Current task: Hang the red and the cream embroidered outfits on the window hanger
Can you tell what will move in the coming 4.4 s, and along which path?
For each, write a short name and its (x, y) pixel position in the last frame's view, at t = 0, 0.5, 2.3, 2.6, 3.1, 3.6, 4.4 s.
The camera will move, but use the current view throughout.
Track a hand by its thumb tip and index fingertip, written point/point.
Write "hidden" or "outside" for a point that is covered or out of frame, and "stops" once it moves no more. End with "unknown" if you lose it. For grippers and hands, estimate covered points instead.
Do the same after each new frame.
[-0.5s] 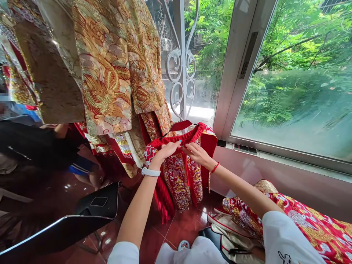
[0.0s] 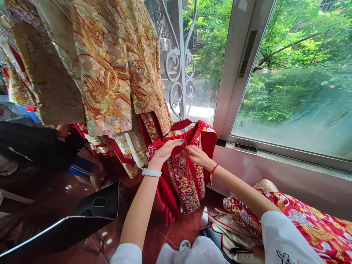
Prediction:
left hand: (183, 144)/(182, 142) (145, 161)/(147, 168) unknown
right hand: (185, 154)/(184, 156) (190, 152)/(187, 152) (195, 137)/(190, 139) (192, 139)/(188, 139) (191, 141)/(187, 141) (191, 138)/(187, 138) (193, 144)/(186, 144)

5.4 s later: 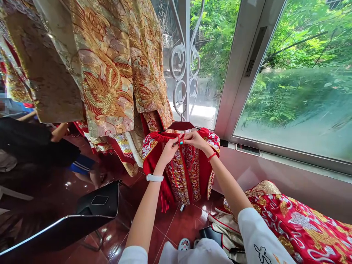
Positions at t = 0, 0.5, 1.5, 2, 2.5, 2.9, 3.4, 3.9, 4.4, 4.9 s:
left hand: (181, 145)/(182, 137) (179, 145)/(184, 141) (177, 144)/(181, 145) (180, 141)/(179, 143) (174, 147)/(174, 150) (173, 148)/(173, 151) (172, 152)/(172, 154) (170, 150)/(169, 153) (153, 134)/(154, 132) (167, 136)/(154, 136)
right hand: (180, 142)/(181, 145) (180, 143)/(181, 147) (192, 136)/(188, 136) (190, 136)/(191, 138) (192, 137)/(197, 141) (195, 137)/(197, 144) (197, 141)/(201, 143) (201, 140)/(206, 145) (206, 125)/(205, 127) (198, 128)/(205, 127)

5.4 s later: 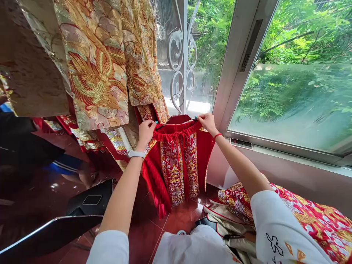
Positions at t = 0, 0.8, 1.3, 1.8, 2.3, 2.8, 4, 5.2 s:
left hand: (156, 123)/(155, 128) (147, 136)/(151, 129) (150, 153)/(139, 140) (134, 156)/(136, 143) (151, 135)/(150, 126) (147, 127)/(150, 126) (159, 124)/(156, 126) (153, 129)/(154, 127)
right hand: (195, 117)/(198, 124) (210, 127)/(207, 127) (207, 138)/(208, 127) (211, 138)/(208, 136) (202, 126)/(200, 124) (201, 122)/(199, 127) (195, 126)/(201, 126) (207, 128)/(205, 125)

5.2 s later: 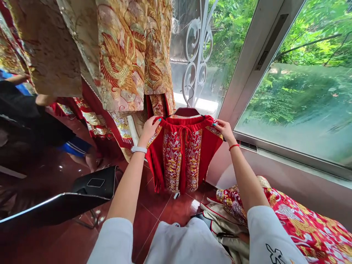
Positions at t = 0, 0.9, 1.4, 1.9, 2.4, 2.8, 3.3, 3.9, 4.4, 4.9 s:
left hand: (160, 121)/(161, 119) (150, 132)/(149, 127) (153, 141)/(150, 139) (152, 154)/(148, 149) (149, 160)/(145, 154) (166, 151)/(164, 149) (156, 151)/(157, 154) (183, 145)/(181, 140) stops
right hand: (213, 125)/(211, 122) (215, 132)/(215, 125) (213, 139)/(214, 137) (208, 152)/(211, 149) (211, 160)/(211, 158) (194, 150)/(198, 146) (208, 147)/(209, 151) (183, 135)/(183, 136) (184, 132)/(185, 136) (181, 133)/(188, 137)

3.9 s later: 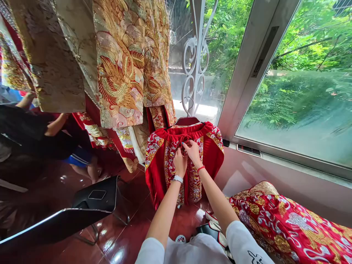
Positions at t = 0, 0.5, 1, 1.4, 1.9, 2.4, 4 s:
red embroidered drawstring skirt: (184, 161) (185, 160) (185, 160) (185, 160) (186, 161) (191, 159) (186, 151)
red embroidered jacket: (291, 226) (291, 226) (291, 226) (291, 226) (291, 226) (291, 226) (221, 204)
left hand: (184, 151)/(182, 147) (183, 149)/(183, 146) (185, 150)/(183, 147) (182, 150)/(184, 145) (155, 133)/(154, 129) (156, 132)/(156, 129) (172, 216)/(175, 209)
right hand: (184, 142)/(184, 143) (185, 139)/(186, 143) (183, 140)/(189, 144) (184, 140)/(189, 145) (215, 127)/(213, 128) (227, 145)/(226, 143) (208, 203)/(209, 205)

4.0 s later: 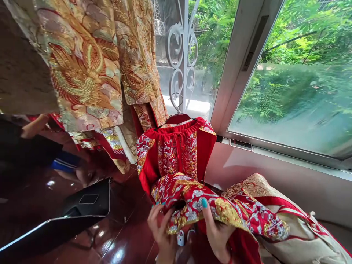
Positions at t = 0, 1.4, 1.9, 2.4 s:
red embroidered drawstring skirt: (177, 153) (178, 160) (178, 162) (173, 168)
red embroidered jacket: (212, 213) (67, 196) hidden hidden
left hand: (165, 221)/(168, 213) (72, 131)/(61, 136) unknown
right hand: (201, 206)/(203, 207) (201, 135)/(197, 125) (182, 118)/(180, 121) (182, 119)/(182, 122)

